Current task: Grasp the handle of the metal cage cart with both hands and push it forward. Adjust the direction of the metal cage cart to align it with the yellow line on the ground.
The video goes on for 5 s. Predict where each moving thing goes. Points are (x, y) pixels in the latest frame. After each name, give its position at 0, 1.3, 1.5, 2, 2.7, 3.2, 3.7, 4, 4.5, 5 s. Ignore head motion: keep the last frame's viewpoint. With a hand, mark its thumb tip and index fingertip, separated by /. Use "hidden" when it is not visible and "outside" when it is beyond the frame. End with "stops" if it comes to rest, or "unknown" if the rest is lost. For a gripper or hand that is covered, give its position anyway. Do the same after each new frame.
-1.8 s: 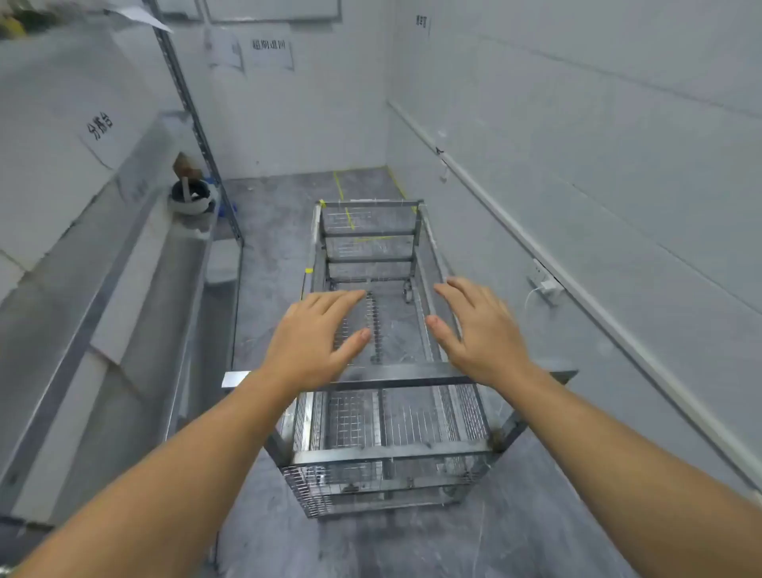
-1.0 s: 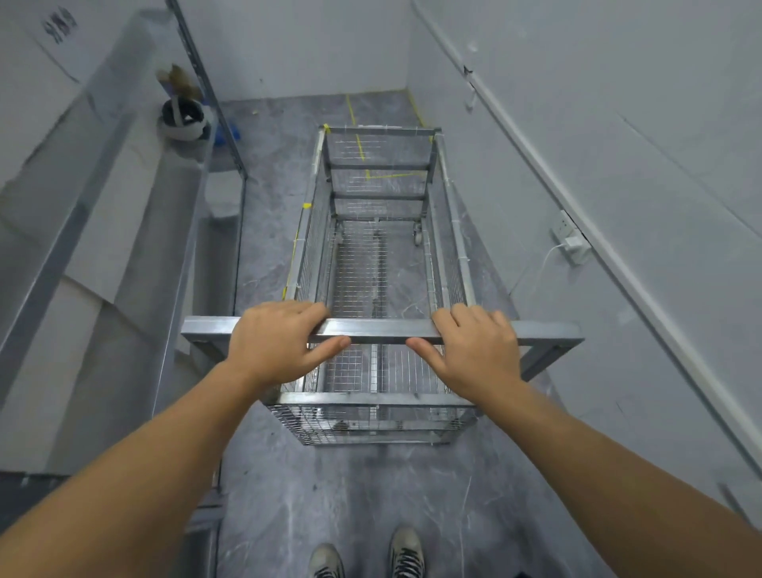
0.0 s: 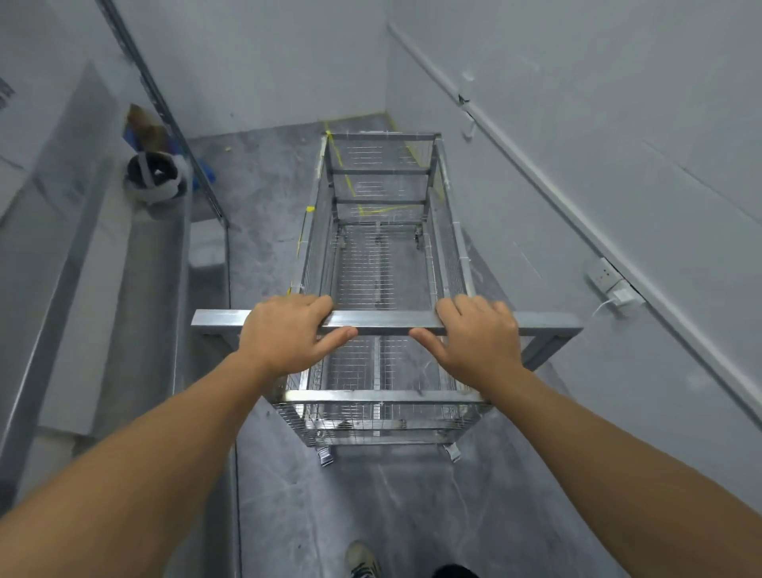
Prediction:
metal cage cart: (381, 286) (385, 93) (379, 72) (382, 37) (389, 10) outside outside outside outside outside
left hand: (354, 325)/(317, 323) (377, 108)/(355, 115) (376, 87)/(357, 94) (379, 52)/(363, 54) (384, 21)/(368, 29) (372, 4)/(358, 14) stops
right hand: (416, 323)/(451, 321) (407, 112)/(428, 120) (404, 91)/(424, 99) (403, 56)/(421, 63) (403, 24)/(417, 33) (391, 8)/(404, 17) stops

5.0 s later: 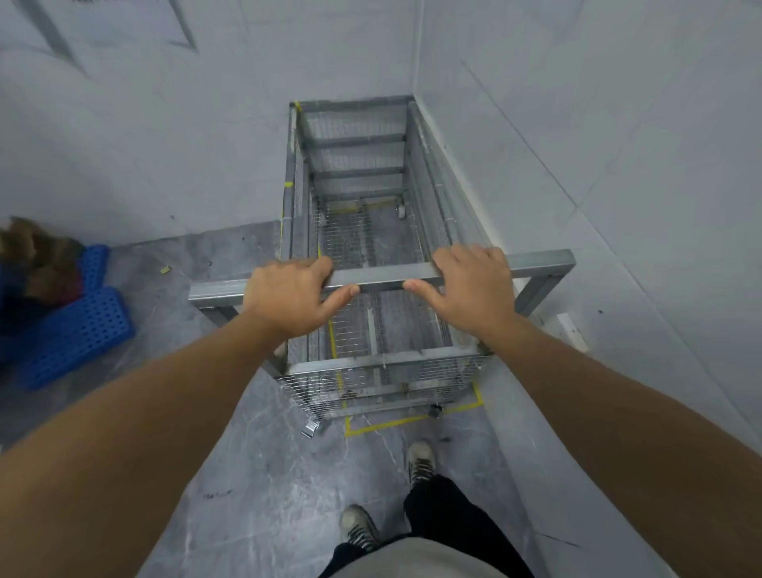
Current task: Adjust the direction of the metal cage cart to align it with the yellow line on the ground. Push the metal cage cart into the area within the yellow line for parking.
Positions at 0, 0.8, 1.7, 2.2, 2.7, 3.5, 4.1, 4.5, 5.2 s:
metal cage cart: (369, 256) (327, 269) (304, 265) (308, 262) (309, 261) (316, 265) (323, 253) (369, 257) (405, 245)
left hand: (355, 284)/(317, 284) (279, 303)/(272, 282) (270, 301)/(243, 291) (270, 300)/(242, 292) (269, 302)/(242, 294) (271, 301)/(240, 294) (286, 304)/(266, 290) (301, 296)/(281, 280) (386, 276)/(357, 270)
right hand: (408, 277)/(444, 272) (338, 291)/(366, 278) (295, 291)/(328, 281) (297, 291)/(329, 280) (296, 291)/(328, 280) (299, 290)/(328, 279) (340, 290)/(371, 268) (373, 285)/(403, 270) (448, 266)/(462, 252)

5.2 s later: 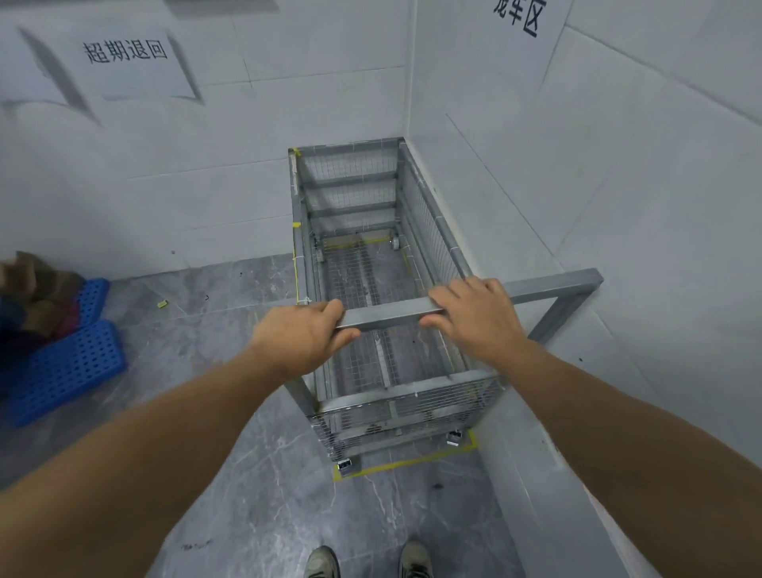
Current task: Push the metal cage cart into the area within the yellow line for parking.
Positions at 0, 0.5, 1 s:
metal cage cart: (379, 296) (394, 293) (391, 295)
right hand: (420, 317)/(436, 301) (432, 310)/(452, 299) (429, 310)/(449, 298)

